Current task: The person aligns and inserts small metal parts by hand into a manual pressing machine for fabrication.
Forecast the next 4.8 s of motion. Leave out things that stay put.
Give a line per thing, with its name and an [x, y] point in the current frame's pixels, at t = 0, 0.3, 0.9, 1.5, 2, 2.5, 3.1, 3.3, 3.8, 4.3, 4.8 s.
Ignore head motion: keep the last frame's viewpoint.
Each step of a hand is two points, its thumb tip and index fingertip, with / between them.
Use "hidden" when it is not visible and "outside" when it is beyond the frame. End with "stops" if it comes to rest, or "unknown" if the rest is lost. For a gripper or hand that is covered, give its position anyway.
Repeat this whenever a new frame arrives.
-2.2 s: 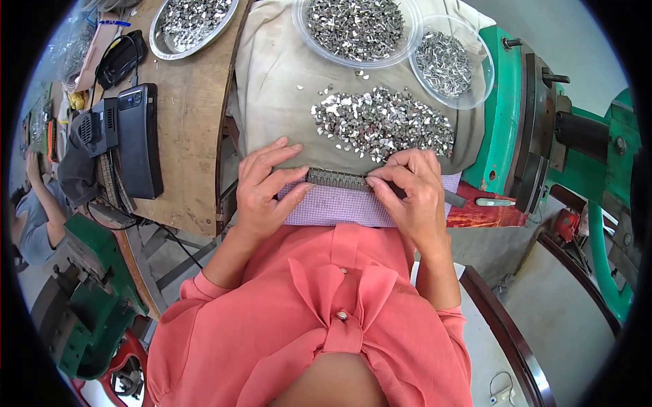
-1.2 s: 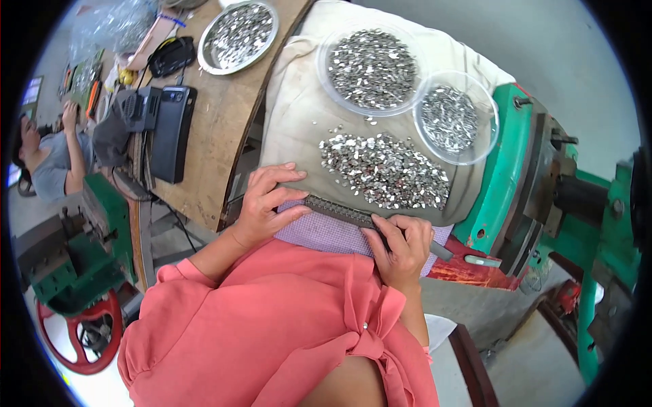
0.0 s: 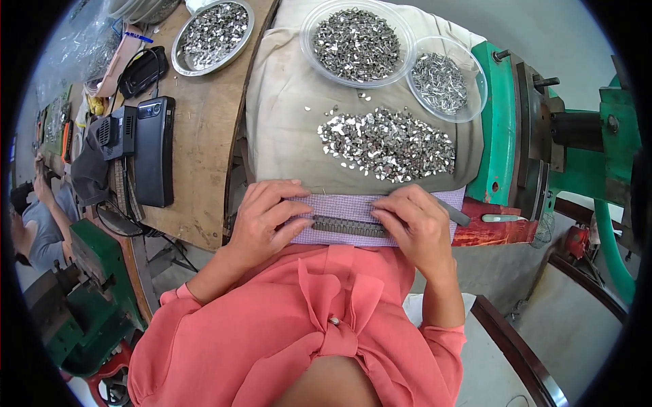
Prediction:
left hand: [305, 224]/[304, 211] [313, 198]/[316, 191] [308, 193]/[305, 189] [303, 180]/[306, 170] [307, 183]/[315, 173] [332, 203]/[350, 176] [327, 205]/[341, 187] [311, 205]/[320, 198] [311, 208]/[318, 201] [316, 204]/[321, 197] [319, 205]/[318, 198]
right hand: [379, 216]/[382, 208] [371, 208]/[374, 201] [378, 211]/[380, 205] [398, 217]/[398, 213] [378, 230]/[381, 224] [372, 217]/[374, 202] [383, 211]/[387, 207] [395, 225]/[399, 220] [385, 229]/[391, 224] [385, 226]/[389, 220] [385, 230]/[385, 221]

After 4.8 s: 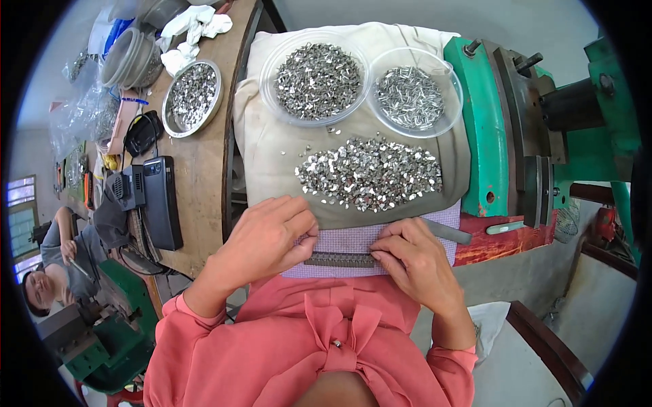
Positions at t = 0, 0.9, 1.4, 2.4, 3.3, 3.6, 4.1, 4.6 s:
metal link watch band: [341, 259] [341, 259] [343, 258] [343, 232] [346, 228] stops
flat gray metal bar: [446, 232] [446, 232] [446, 232] hidden [427, 223] [437, 227] stops
left hand: [309, 239]/[305, 233] [323, 182]/[329, 172] [304, 270]/[297, 250] [309, 249]/[305, 226] [310, 243]/[307, 222] [309, 240]/[304, 222] [309, 240]/[306, 220] [314, 238]/[310, 219]
right hand: [379, 257]/[377, 248] [377, 274]/[384, 253] [377, 273]/[382, 254] [385, 249]/[388, 231] [419, 244]/[425, 232] [451, 240]/[458, 229] [454, 244]/[465, 225] [445, 245]/[456, 228]

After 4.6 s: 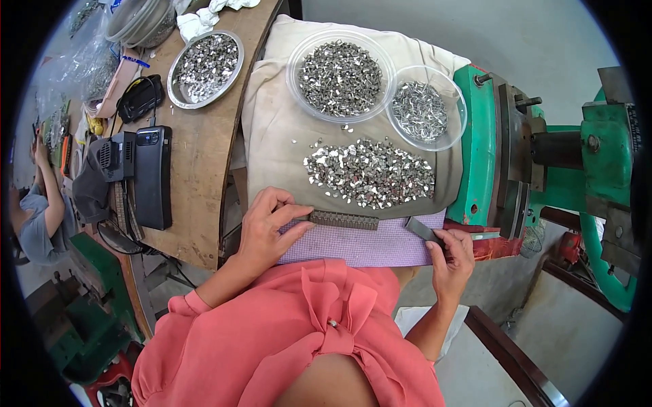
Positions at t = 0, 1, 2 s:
flat gray metal bar: [424, 232] [337, 221] [343, 228]
right hand: [425, 246]/[437, 232] [353, 233]/[358, 217] [366, 242]/[373, 228]

